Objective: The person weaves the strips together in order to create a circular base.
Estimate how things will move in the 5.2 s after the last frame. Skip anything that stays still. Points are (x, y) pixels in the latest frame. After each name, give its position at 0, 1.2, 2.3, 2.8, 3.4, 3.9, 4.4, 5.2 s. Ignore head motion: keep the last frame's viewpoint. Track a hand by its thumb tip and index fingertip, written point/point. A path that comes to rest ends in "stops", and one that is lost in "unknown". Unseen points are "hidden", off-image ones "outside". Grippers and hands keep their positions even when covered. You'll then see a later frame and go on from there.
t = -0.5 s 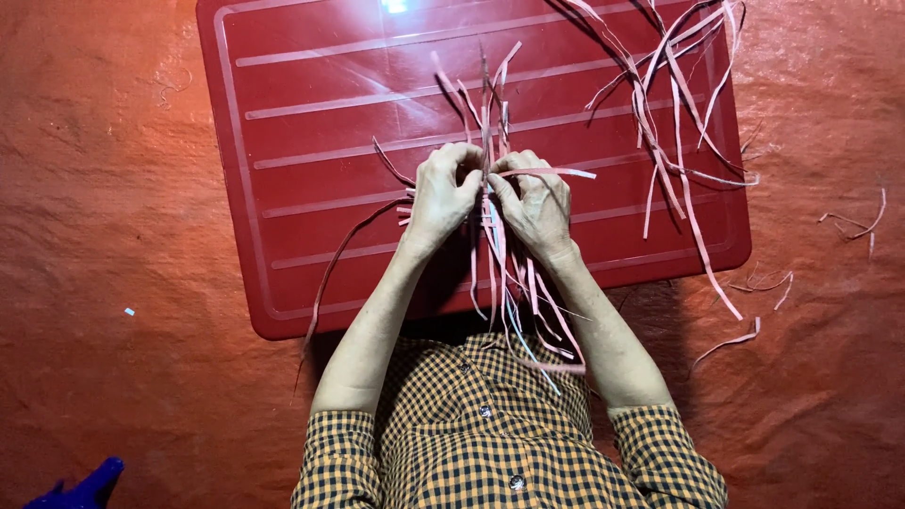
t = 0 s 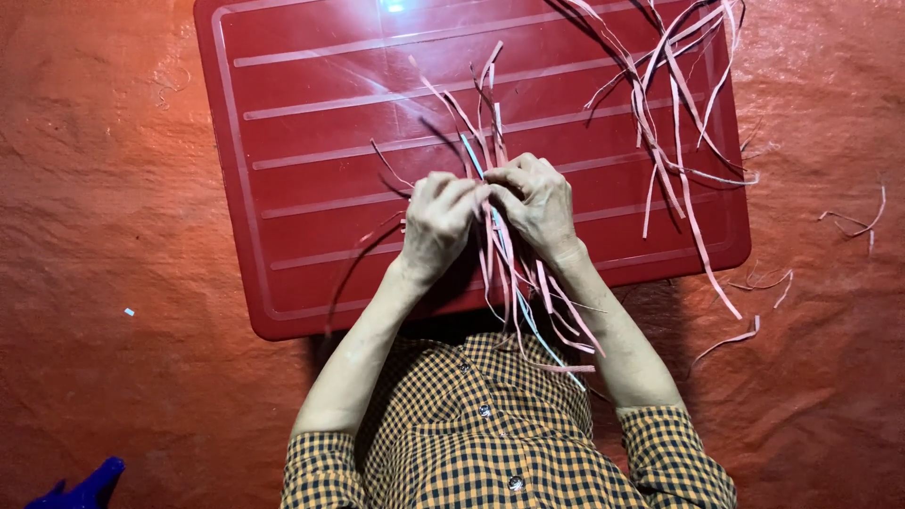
left hand: (476, 195)/(487, 192) (465, 217)/(476, 188) (465, 224)/(478, 193) (465, 224)/(478, 194) (466, 223)/(479, 194) (466, 222)/(479, 193) (467, 224)/(480, 195) (494, 217)/(499, 194)
right hand: (489, 188)/(487, 179) (487, 202)/(493, 181) (502, 213)/(493, 203) (503, 213)/(502, 206) (505, 209)/(496, 202) (510, 209)/(492, 197) (525, 210)/(521, 186) (517, 221)/(515, 195)

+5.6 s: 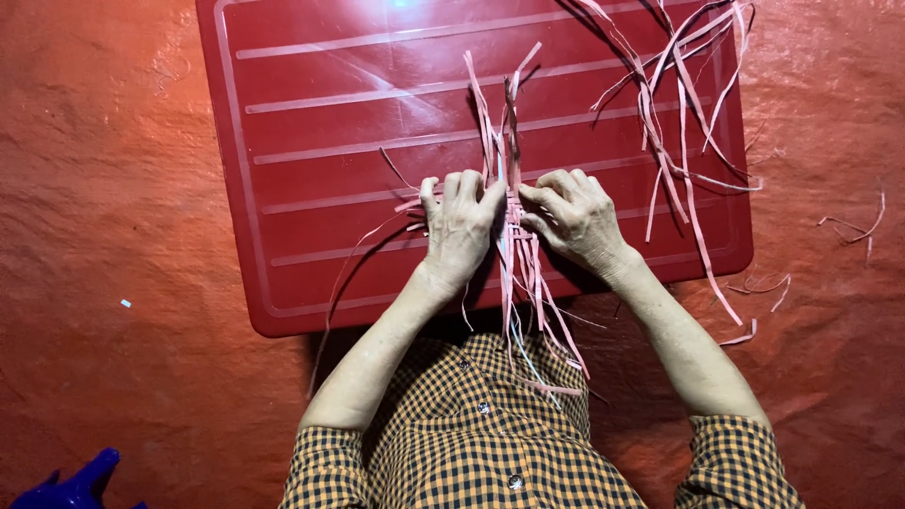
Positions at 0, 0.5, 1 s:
left hand: (490, 203)/(497, 193) (494, 193)/(488, 167) (504, 189)/(496, 148)
right hand: (521, 212)/(522, 190) (511, 195)/(515, 165) (511, 179)/(512, 175)

